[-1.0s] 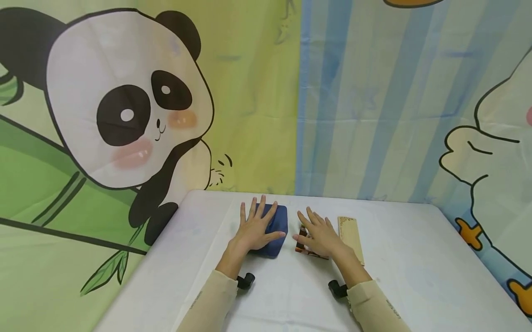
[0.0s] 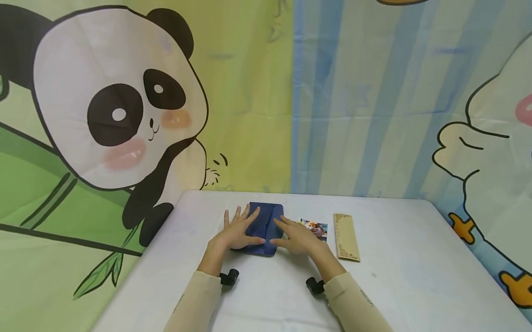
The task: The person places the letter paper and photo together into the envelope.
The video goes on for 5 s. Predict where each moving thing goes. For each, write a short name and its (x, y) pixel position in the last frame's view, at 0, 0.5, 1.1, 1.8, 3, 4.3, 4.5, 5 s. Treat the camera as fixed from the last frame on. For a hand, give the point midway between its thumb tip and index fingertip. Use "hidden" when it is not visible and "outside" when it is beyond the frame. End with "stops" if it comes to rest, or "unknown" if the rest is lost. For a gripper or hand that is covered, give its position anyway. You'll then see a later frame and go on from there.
left hand: (260, 224) (259, 230) (258, 235) (255, 237) (264, 238) (266, 232) stops
right hand: (270, 230) (264, 233) (262, 235) (261, 239) stops

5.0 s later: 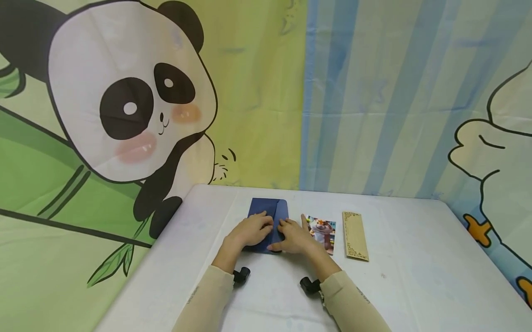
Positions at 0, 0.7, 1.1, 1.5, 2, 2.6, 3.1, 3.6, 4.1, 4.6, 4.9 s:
right hand: (270, 238) (272, 237) (272, 238) (273, 236) (281, 233) (299, 231) (309, 231) (314, 234) (316, 226) (317, 218) (317, 215)

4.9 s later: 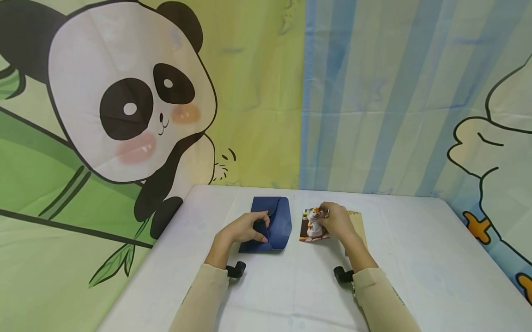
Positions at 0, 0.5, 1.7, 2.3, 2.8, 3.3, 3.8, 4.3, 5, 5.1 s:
colorful animal photo: (316, 225) (313, 209) (305, 204) (298, 217) (299, 220) (299, 222) (298, 224) (298, 225) (293, 223) (289, 223)
right hand: (317, 214) (317, 204) (313, 202) (305, 213) (306, 216) (307, 218) (305, 218) (305, 219) (298, 217) (296, 218)

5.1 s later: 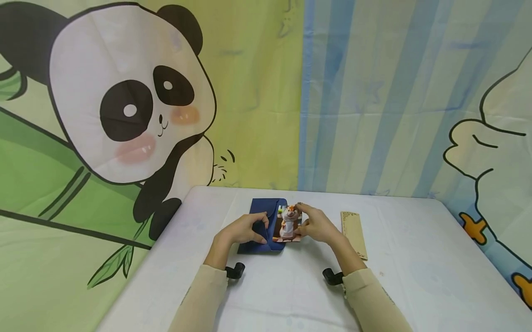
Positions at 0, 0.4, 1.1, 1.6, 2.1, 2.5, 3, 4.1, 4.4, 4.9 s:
colorful animal photo: (288, 224) (283, 225) (276, 225) (273, 225) stops
right hand: (294, 218) (290, 220) (281, 220) (277, 221) (275, 222) (273, 222) (274, 222) (271, 222) (274, 223) (286, 216)

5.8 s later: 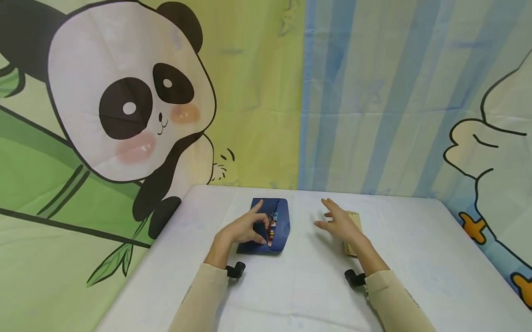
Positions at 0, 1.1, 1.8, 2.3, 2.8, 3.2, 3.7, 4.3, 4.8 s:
folded beige letter paper: (353, 234) (354, 235) (354, 234) (353, 233) (345, 228) (323, 221) (305, 222) (288, 222) (281, 224)
right hand: (317, 211) (342, 215) (345, 219) (345, 216) (336, 211) (327, 210) (309, 213) (291, 213) (283, 215)

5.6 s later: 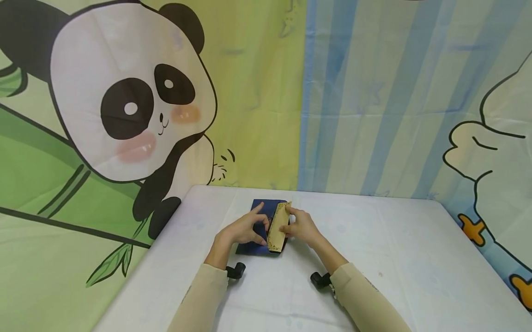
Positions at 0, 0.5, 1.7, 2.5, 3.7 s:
right hand: (280, 219) (276, 221) (273, 224) (269, 226) (268, 226)

